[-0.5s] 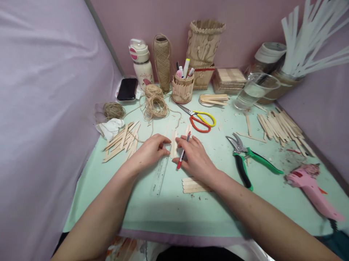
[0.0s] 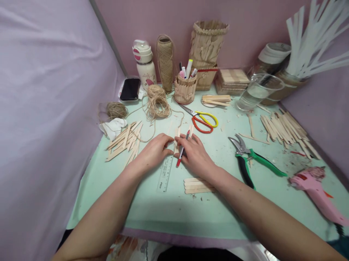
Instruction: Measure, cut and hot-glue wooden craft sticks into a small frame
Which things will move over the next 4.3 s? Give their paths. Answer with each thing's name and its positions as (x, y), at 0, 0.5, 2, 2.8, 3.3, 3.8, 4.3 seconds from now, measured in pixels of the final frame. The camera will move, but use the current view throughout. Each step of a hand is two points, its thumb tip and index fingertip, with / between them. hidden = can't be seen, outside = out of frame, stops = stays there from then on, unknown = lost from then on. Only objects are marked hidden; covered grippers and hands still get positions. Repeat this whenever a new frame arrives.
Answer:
left hand: (171, 150)/(174, 145) (169, 150)/(175, 148) (175, 162)/(175, 154) stops

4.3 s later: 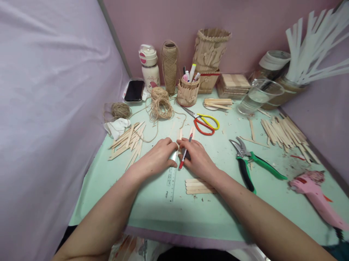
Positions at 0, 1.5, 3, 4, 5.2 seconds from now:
red and grey pen: (186, 151) (186, 163) (189, 161) (186, 157) (186, 156)
right hand: (181, 154)/(175, 144) (183, 160)/(177, 157) (186, 160)/(177, 154) (187, 159)/(174, 147) (188, 159)/(175, 148)

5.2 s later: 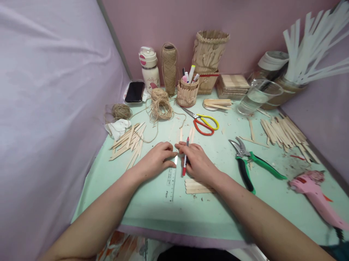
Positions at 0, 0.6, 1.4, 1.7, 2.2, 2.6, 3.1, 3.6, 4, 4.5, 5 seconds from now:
clear plastic ruler: (172, 172) (172, 172) (172, 172) (172, 172) (172, 173) (172, 172) (168, 171) (166, 176) (174, 176) stops
red and grey pen: (186, 157) (194, 153) (191, 140) (190, 140) (190, 141) (195, 142) (191, 155) (182, 164) (190, 163) (188, 155) (185, 154)
left hand: (177, 164)/(178, 159) (177, 164)/(178, 158) (176, 164)/(177, 160) (177, 163)/(177, 161) (176, 163)/(177, 160) (176, 163)/(177, 160) (172, 161)/(176, 150) (169, 165)/(167, 153) (177, 167)/(177, 153) (178, 167)/(178, 154) (177, 167)/(181, 155)
right hand: (187, 159)/(174, 148) (187, 151)/(179, 144) (180, 144)/(180, 151) (180, 145)/(179, 152) (180, 145)/(180, 151) (184, 142)/(182, 143) (184, 153)/(178, 147) (177, 162)/(170, 155) (186, 160)/(178, 154) (188, 152)/(176, 146) (183, 149)/(175, 146)

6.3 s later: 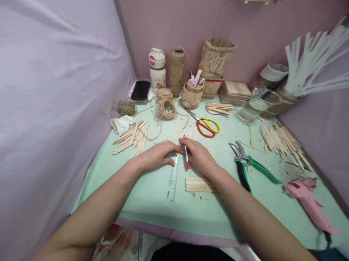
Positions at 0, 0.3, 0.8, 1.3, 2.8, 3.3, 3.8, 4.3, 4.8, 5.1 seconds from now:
red and grey pen: (187, 153) (186, 152) (186, 153) (186, 153) (186, 172) (187, 171) (190, 171) (191, 168) (191, 164) (194, 162)
left hand: (176, 165)/(180, 155) (180, 169)/(181, 156) (179, 171)/(181, 157) (179, 171)/(181, 157) (177, 170)/(181, 155) (176, 163)/(180, 156) (175, 165)/(182, 156) stops
right hand: (185, 149)/(177, 144) (184, 149)/(177, 144) (183, 149)/(176, 144) (184, 149)/(176, 144) (187, 167)/(179, 163) (185, 166)/(180, 163) (188, 166)/(180, 162) (191, 162)/(180, 157) (192, 159)/(181, 153) (192, 156)/(183, 151)

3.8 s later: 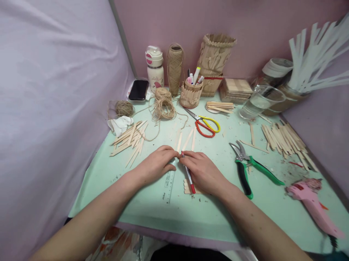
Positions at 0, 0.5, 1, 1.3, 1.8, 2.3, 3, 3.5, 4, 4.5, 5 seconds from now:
red and grey pen: (188, 173) (190, 170) (190, 166) (193, 163) (198, 143) (191, 142) (190, 143) (195, 141) (194, 142) (199, 141) (207, 140)
left hand: (174, 166)/(180, 157) (175, 169)/(179, 159) (175, 169)/(178, 162) (175, 168)/(179, 158) (175, 168)/(179, 159) (175, 167)/(178, 159) (175, 167)/(179, 159) (175, 168)/(178, 158) (175, 166)/(172, 163) (175, 185)/(176, 157) (173, 183)/(170, 154)
right hand: (187, 167)/(178, 163) (190, 163)/(178, 158) (190, 160)/(180, 154) (190, 157)/(182, 152) (190, 143)/(186, 149) (182, 144)/(181, 152) (182, 145)/(181, 154) (185, 145)/(185, 152) (185, 145)/(185, 152) (188, 142)/(187, 149) (195, 139)/(194, 146)

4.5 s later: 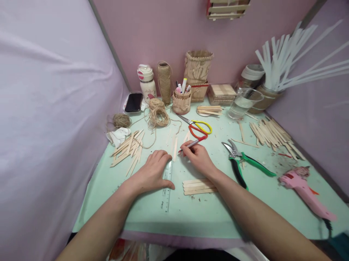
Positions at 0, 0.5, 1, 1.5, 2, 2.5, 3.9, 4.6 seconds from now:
clear plastic ruler: (167, 183) (166, 181) (164, 181) (159, 178) (161, 178) (161, 178) (171, 163) (159, 178)
red and grey pen: (193, 144) (199, 142) (202, 144) (238, 145) (271, 128) (272, 129) (284, 127) (207, 147)
wooden craft stick: (175, 149) (175, 149) (175, 149) (175, 149) (175, 149) (175, 149) (180, 135) (182, 136)
wooden craft stick: (184, 142) (184, 142) (184, 142) (184, 142) (184, 142) (184, 142) (185, 135) (186, 136)
left hand: (175, 188)/(173, 161) (173, 186)/(168, 159) (171, 182)/(166, 157) (164, 158)/(163, 156) (169, 156)/(166, 153) (169, 157)/(167, 154) (181, 144)/(177, 139) (169, 150)/(168, 149)
right hand: (183, 146)/(183, 152) (188, 142)/(188, 148) (197, 140)/(192, 137) (233, 141)/(235, 142) (261, 136)/(265, 128) (261, 136)/(265, 132) (273, 131)/(276, 130) (198, 146)/(204, 143)

